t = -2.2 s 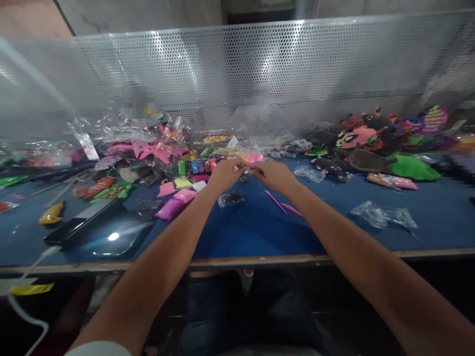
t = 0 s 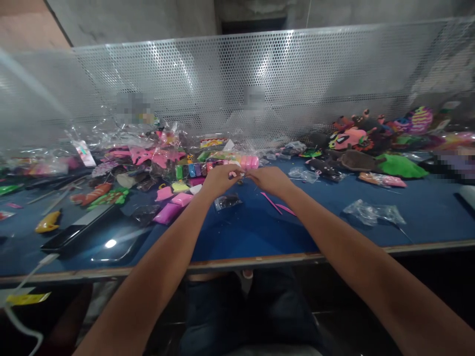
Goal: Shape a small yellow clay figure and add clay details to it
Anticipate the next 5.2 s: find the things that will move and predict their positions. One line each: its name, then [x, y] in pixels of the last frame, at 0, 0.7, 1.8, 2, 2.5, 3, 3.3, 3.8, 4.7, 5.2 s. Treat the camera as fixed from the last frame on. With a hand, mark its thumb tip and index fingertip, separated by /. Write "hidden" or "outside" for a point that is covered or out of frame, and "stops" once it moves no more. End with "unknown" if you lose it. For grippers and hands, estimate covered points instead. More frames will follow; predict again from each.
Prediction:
thin clear string: hidden hidden [253, 173] [251, 173] [247, 173] [245, 168] stops
left hand: [240, 177]/[244, 173] [240, 177]/[244, 177] [246, 172]/[247, 175] [245, 171]/[247, 173] [242, 171]/[242, 170] [241, 167]/[242, 168] [241, 169]/[241, 168] [243, 166]/[237, 168] [241, 163]/[245, 162] [241, 165]/[245, 167]

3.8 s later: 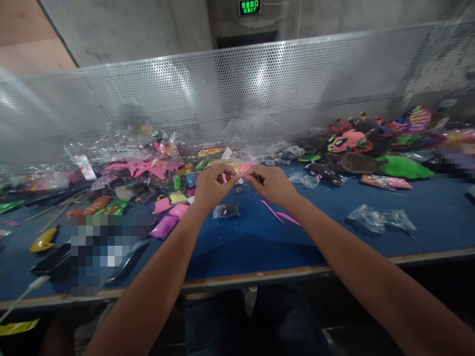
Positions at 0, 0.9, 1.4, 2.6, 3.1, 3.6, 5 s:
thin clear string: [242, 176] [242, 174] [243, 175] [241, 168] [245, 174] [253, 190] [263, 196]
left hand: [240, 176]/[234, 177] [238, 172]/[242, 171] [238, 175]/[243, 176] [238, 168]/[237, 167] [243, 172]/[244, 172] [252, 187]/[251, 193] [256, 198]/[262, 199]
right hand: [245, 177]/[245, 181] [244, 178]/[241, 180] [247, 178]/[244, 185] [243, 166]/[246, 180] [247, 169]/[249, 183] [257, 189]/[261, 206] [272, 197]/[266, 206]

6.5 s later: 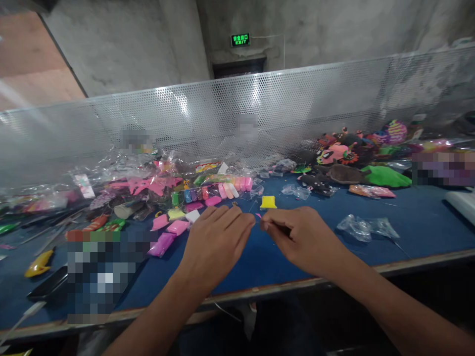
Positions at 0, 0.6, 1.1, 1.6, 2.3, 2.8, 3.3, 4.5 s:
thin clear string: [258, 221] [276, 223] [259, 212] [253, 227] [246, 225] [247, 239] [248, 236] [250, 232]
left hand: [250, 222]/[249, 225] [288, 263]/[280, 266] [257, 208]/[255, 217] [250, 222]/[248, 236] [243, 222]/[240, 227] [248, 239]/[242, 240] [247, 235]/[241, 234] [245, 242]/[244, 227]
right hand: [267, 226]/[273, 240] [267, 197]/[269, 210] [260, 214]/[263, 228] [260, 232]/[260, 241] [252, 227]/[250, 233] [249, 241]/[261, 254] [246, 237]/[259, 248] [254, 233]/[269, 249]

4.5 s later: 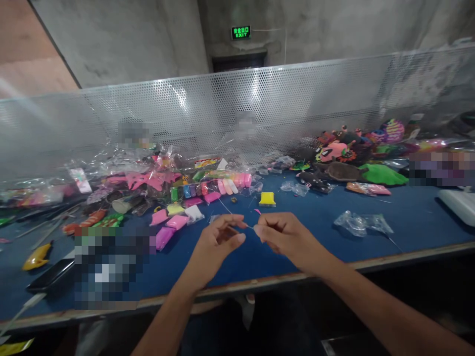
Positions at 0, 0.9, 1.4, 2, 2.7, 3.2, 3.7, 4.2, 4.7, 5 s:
thin clear string: [249, 226] [246, 234] [244, 237] [247, 239] [250, 231] [247, 205] [235, 188] stops
left hand: [245, 236]/[243, 222] [236, 239]/[244, 238] [234, 240]/[240, 245] [235, 237]/[244, 237] [243, 234]/[241, 237] [243, 206]/[242, 207] [229, 188]/[230, 190] [231, 191]/[232, 193] [230, 190]/[232, 186] [231, 191]/[230, 191]
right hand: [254, 226]/[268, 242] [256, 240]/[247, 241] [255, 238]/[256, 245] [254, 241]/[250, 241] [249, 231]/[258, 238] [246, 208]/[256, 213] [237, 189]/[235, 191] [236, 192]/[240, 199] stops

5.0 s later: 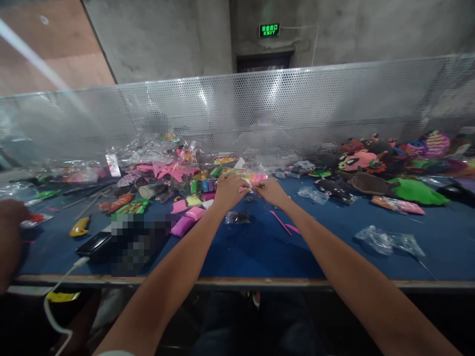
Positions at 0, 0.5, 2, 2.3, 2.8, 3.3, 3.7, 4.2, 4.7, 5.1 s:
right hand: [252, 189]/[257, 197] [253, 193]/[253, 197] [254, 191]/[253, 191] [252, 191]/[249, 189] [254, 194]/[250, 195] [252, 188]/[248, 184] [251, 190]/[249, 189] [254, 189]/[253, 189] stops

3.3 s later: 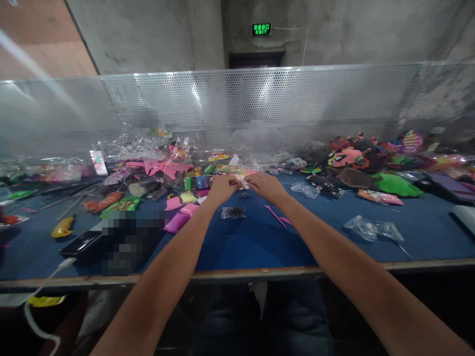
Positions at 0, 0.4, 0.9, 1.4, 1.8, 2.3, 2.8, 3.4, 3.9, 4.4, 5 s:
right hand: [247, 183]/[244, 179] [246, 185]/[245, 184] [249, 184]/[249, 184] [248, 186]/[246, 185] [247, 186]/[248, 186] [248, 186]/[248, 188] [251, 179]/[250, 179] [253, 185]/[253, 187] [249, 186]/[248, 186] [251, 189]/[248, 190] [252, 185]/[247, 186]

